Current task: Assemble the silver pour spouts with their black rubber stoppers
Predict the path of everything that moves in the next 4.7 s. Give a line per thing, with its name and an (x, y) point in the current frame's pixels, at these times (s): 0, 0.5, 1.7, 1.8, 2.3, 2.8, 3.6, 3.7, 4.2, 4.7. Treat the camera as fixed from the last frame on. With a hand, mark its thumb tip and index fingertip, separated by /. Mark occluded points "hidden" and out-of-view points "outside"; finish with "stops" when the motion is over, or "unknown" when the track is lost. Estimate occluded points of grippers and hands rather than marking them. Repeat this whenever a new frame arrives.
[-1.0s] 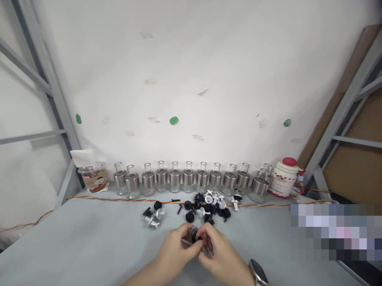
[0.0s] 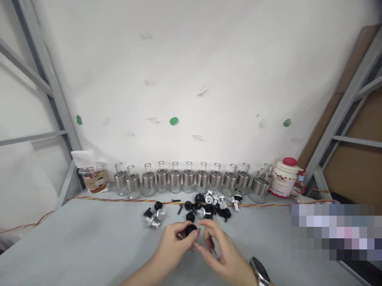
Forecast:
silver pour spout: (187, 234) (195, 241) (197, 235) (198, 235) (199, 231) (198, 231) (195, 229) (193, 226) (193, 227) (191, 232)
black rubber stopper: (191, 230) (196, 233) (202, 234) (202, 234) (204, 229) (204, 231) (201, 229) (199, 228) (198, 227) (196, 234)
left hand: (198, 230)/(199, 237) (193, 221)/(202, 233) (197, 243)/(192, 239) (196, 244)/(193, 241) (193, 235)/(194, 238) (191, 235)/(194, 241) (191, 221)/(196, 238) (191, 222)/(194, 228) (198, 227)/(203, 233) (194, 223)/(198, 230)
right hand: (202, 245)/(199, 224) (205, 227)/(205, 241) (202, 217)/(202, 237) (201, 219)/(203, 236) (203, 218)/(204, 232) (202, 219)/(203, 236) (205, 228)/(205, 236) (203, 229)/(204, 234) (203, 231)/(200, 232) (203, 226)/(201, 237)

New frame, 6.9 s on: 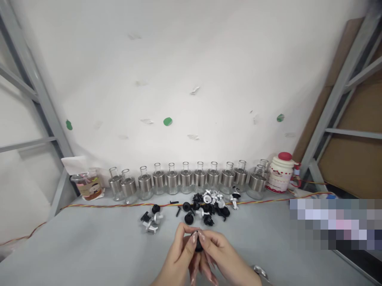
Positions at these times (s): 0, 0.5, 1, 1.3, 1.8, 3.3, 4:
silver pour spout: (192, 236) (202, 248) (203, 255) (203, 259) (204, 271) (197, 239) (197, 240)
black rubber stopper: (199, 243) (202, 237) (200, 239) (200, 244) (202, 254) (192, 247) (192, 248)
black rubber stopper: (208, 220) (208, 220) (208, 220) (208, 220) (208, 220) (210, 229) (212, 237)
left hand: (195, 234)/(200, 239) (205, 249)/(202, 236) (199, 253)/(194, 259) (202, 261)/(198, 244) (201, 266)/(202, 260) (199, 246)/(199, 236) (197, 249)/(197, 237)
right hand: (199, 232)/(192, 254) (211, 219)/(216, 267) (211, 250)/(201, 243) (210, 257)/(201, 242) (209, 268)/(201, 256) (214, 216)/(210, 209) (215, 215)/(209, 211)

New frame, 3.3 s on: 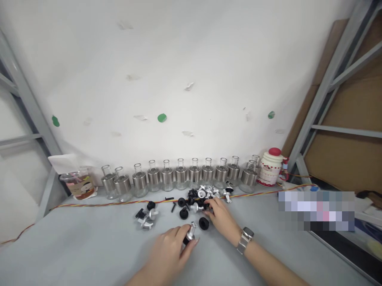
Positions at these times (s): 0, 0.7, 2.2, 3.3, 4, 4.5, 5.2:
silver pour spout: (191, 233) (191, 234) (192, 241) (190, 233) (180, 226) (180, 225) (181, 233)
black rubber stopper: (186, 241) (186, 242) (187, 249) (185, 240) (176, 231) (176, 232) (178, 238)
small black spout tip: hidden (205, 204) (195, 229) (196, 226) hidden hidden hidden
thin black spout lever: hidden hidden hidden hidden hidden (214, 211) (203, 210)
left hand: (193, 240)/(193, 230) (192, 243)/(192, 231) (197, 251)/(195, 237) (192, 240)/(196, 225) (185, 225)/(187, 224) (186, 226)/(187, 224) (185, 215)/(186, 226)
right hand: (208, 211)/(204, 204) (209, 209)/(203, 206) (196, 221)/(197, 215) (205, 201)/(204, 209) (215, 211)/(211, 209) (213, 212)/(213, 211) (201, 209)/(201, 211)

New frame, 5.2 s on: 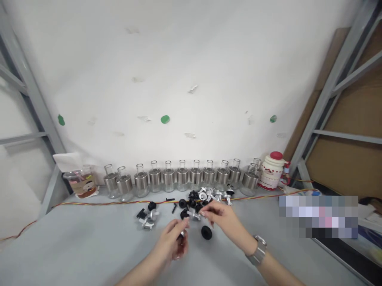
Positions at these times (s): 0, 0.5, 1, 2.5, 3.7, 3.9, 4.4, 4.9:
silver pour spout: (183, 234) (186, 236) (190, 248) (183, 224) (188, 242) (187, 243) (188, 243) (187, 239)
black rubber stopper: (180, 239) (179, 239) (182, 248) (176, 230) (182, 250) stops
small black spout tip: hidden (194, 232) (200, 248) (188, 215) hidden hidden hidden hidden
thin black spout lever: (205, 211) hidden hidden (197, 217) (194, 234) stops
left hand: (186, 216)/(187, 227) (199, 234)/(192, 240) (206, 253)/(193, 246) (189, 220)/(186, 226) (191, 225)/(191, 237) (189, 226)/(191, 238) (191, 227)/(192, 241) (192, 226)/(192, 241)
right hand: (203, 211)/(202, 213) (207, 243)/(191, 221) (204, 258)/(190, 214) (205, 220)/(205, 224) (201, 232)/(202, 236) (200, 229)/(202, 236) (198, 229)/(203, 237) (203, 229)/(205, 235)

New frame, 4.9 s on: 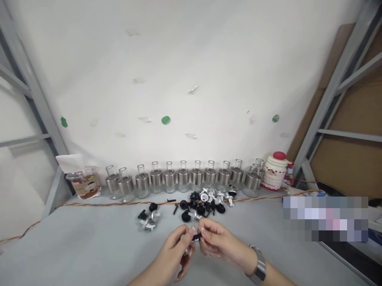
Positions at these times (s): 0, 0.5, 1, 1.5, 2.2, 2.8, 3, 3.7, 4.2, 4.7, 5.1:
black rubber stopper: (183, 251) (182, 249) (181, 247) (181, 245) (180, 243) hidden hidden hidden hidden hidden (183, 251)
left hand: (193, 228)/(194, 243) (197, 237)/(193, 246) (200, 242)/(192, 247) (198, 239)/(193, 246) (194, 235)/(191, 241) (194, 232)/(191, 244) (193, 231)/(191, 244) (190, 228)/(190, 242) (190, 228)/(190, 244) (191, 229)/(191, 244) (186, 226)/(191, 245)
right hand: (204, 231)/(206, 237) (202, 226)/(204, 236) (200, 231)/(202, 237) (201, 228)/(202, 232) (200, 225)/(204, 231) (199, 226)/(203, 232) (199, 226)/(203, 232) (199, 226)/(201, 232) (199, 226)/(202, 231) (199, 225)/(202, 231) (201, 227)/(203, 232)

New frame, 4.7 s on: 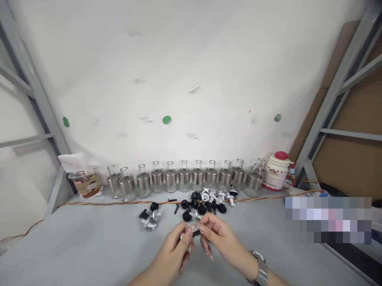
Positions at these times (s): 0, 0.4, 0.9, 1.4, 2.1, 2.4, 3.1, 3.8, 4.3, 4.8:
silver pour spout: (186, 237) (189, 244) (189, 242) (186, 242) (185, 240) (190, 245) (189, 248) (228, 185) (239, 196) (239, 196)
black rubber stopper: hidden (185, 251) (183, 249) (181, 248) hidden hidden (183, 254) (221, 184) hidden hidden
thin black spout lever: (196, 233) (195, 236) (196, 239) (195, 238) (197, 236) (196, 239) (197, 240) (234, 188) (246, 197) (246, 197)
left hand: (192, 228)/(192, 244) (187, 226)/(193, 244) (191, 233)/(192, 249) (198, 240)/(193, 248) (194, 233)/(190, 248) (194, 230)/(193, 247) (193, 229)/(195, 246) (184, 220)/(191, 224) (186, 223)/(187, 209) (187, 226)/(185, 210)
right hand: (200, 224)/(203, 231) (202, 227)/(204, 232) (201, 231)/(205, 235) (201, 228)/(205, 234) (199, 229)/(198, 242) (199, 231)/(201, 249) (201, 233)/(196, 251) (236, 185)/(232, 194) (231, 191)/(231, 197) (207, 239)/(208, 229)

